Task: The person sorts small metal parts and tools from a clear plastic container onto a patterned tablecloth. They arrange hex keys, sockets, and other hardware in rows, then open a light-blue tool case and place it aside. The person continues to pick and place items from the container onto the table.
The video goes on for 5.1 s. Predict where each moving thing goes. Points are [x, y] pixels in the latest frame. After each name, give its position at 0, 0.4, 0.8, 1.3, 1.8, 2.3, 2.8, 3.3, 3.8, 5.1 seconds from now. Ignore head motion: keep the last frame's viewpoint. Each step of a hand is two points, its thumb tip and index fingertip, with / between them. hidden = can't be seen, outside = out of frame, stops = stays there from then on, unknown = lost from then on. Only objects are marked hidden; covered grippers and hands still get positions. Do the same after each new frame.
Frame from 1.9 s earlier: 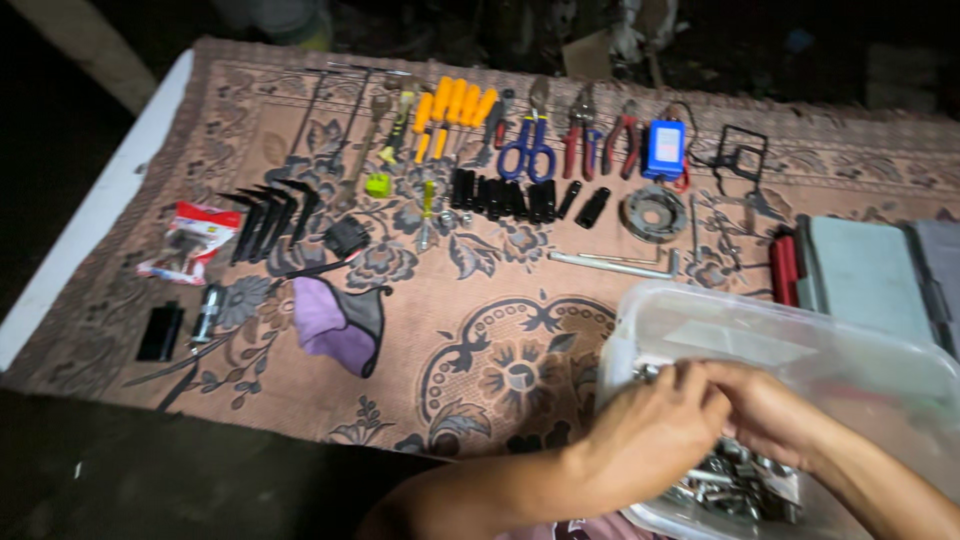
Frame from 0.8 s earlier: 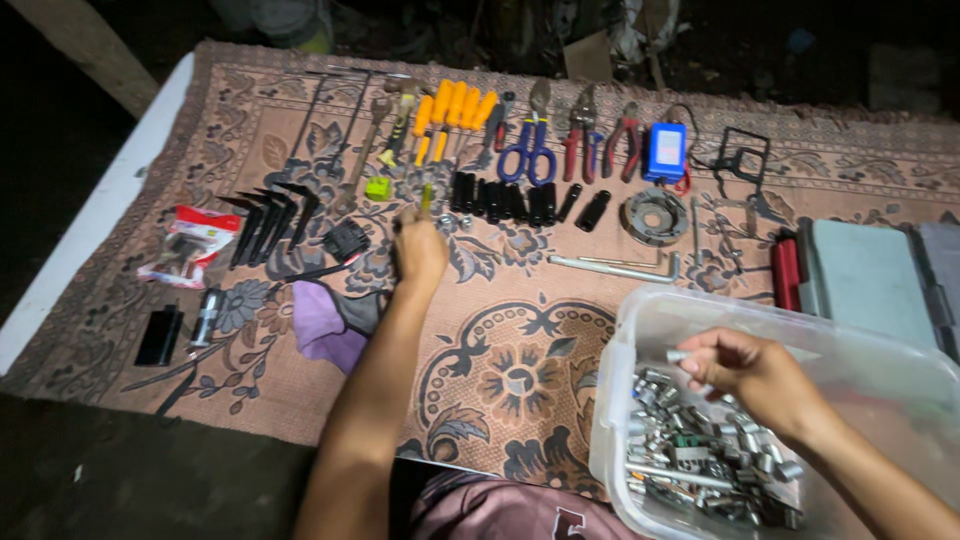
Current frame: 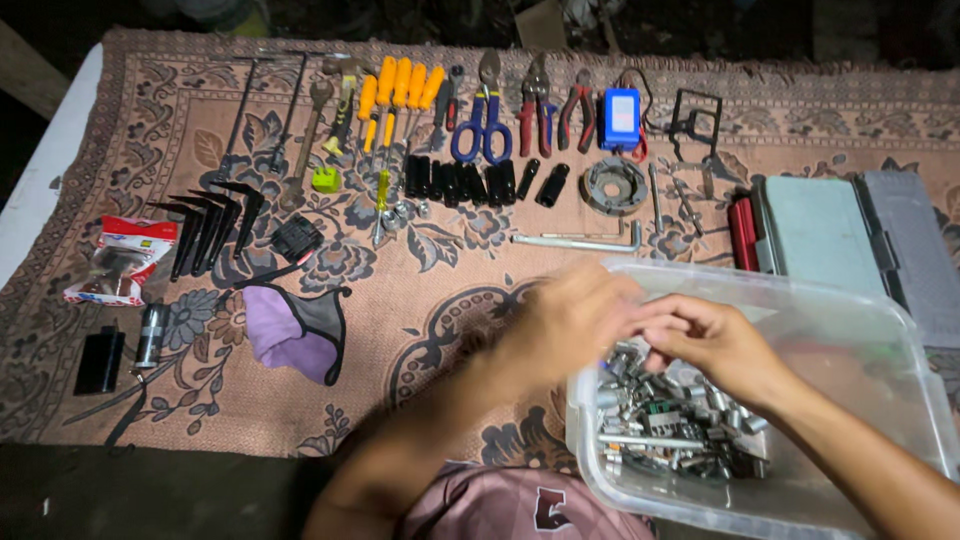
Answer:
short chrome socket: hidden hidden hidden hidden hidden hidden [674, 349] [681, 362] [432, 212] hidden
left hand: [628, 325]/[625, 306] [463, 225]/[464, 211] [560, 253]/[563, 241] [683, 370]/[686, 335] [557, 272]/[541, 262] [407, 225]/[406, 217] [638, 362]/[647, 323] [669, 387]/[684, 350] [427, 215]/[430, 206] [631, 321]/[632, 306]
right hand: [654, 337]/[639, 329] [648, 370]/[644, 354] [671, 376]/[615, 342] [662, 352]/[657, 339] [672, 328]/[661, 312] [707, 360]/[689, 345] [694, 366]/[676, 355] [691, 368]/[680, 359] [710, 377]/[698, 345] [662, 343]/[646, 339]

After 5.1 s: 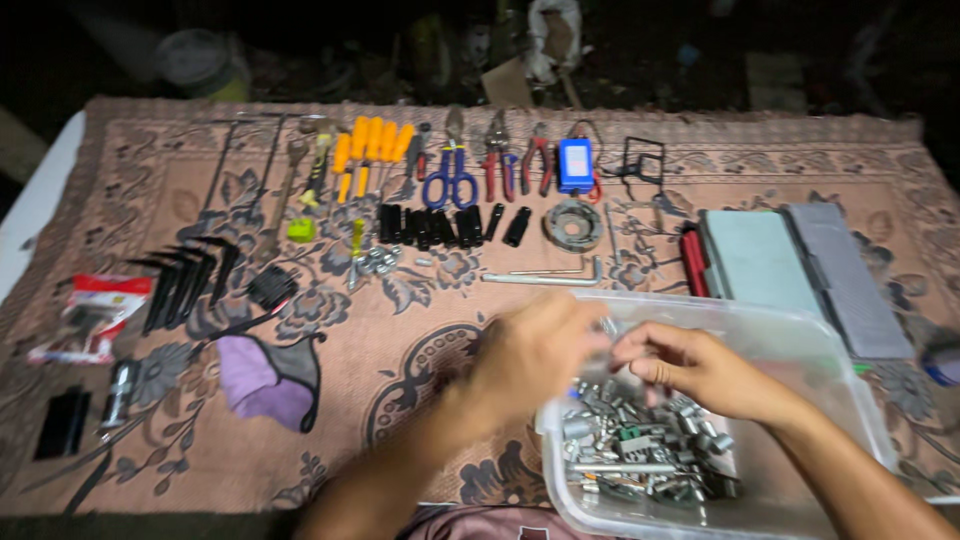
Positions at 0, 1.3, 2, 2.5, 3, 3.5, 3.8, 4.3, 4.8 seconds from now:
left hand: [600, 346]/[600, 332] [583, 321]/[584, 307] [487, 263]/[487, 248] [482, 289]/[491, 272] [450, 284]/[442, 265] [477, 258]/[477, 246] [627, 368]/[631, 342] [463, 267]/[458, 253] [517, 265]/[513, 251]
right hand: [634, 366]/[619, 363] [663, 419]/[666, 406] [664, 390]/[663, 370] [679, 407]/[669, 401] [658, 400]/[664, 394] [643, 355]/[630, 351] [647, 351]/[636, 328] [690, 381]/[690, 379] [655, 386]/[665, 380]

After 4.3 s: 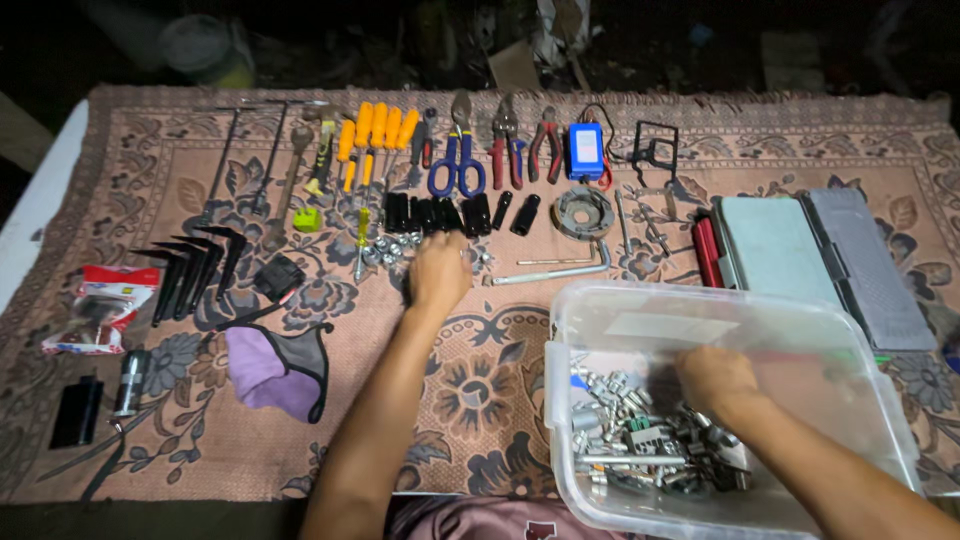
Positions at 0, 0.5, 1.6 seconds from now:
left hand: [465, 259]/[460, 245] [521, 258]/[517, 243] [486, 264]/[484, 250]
right hand: [693, 375]/[692, 373] [658, 380]/[668, 374] [690, 387]/[687, 381]

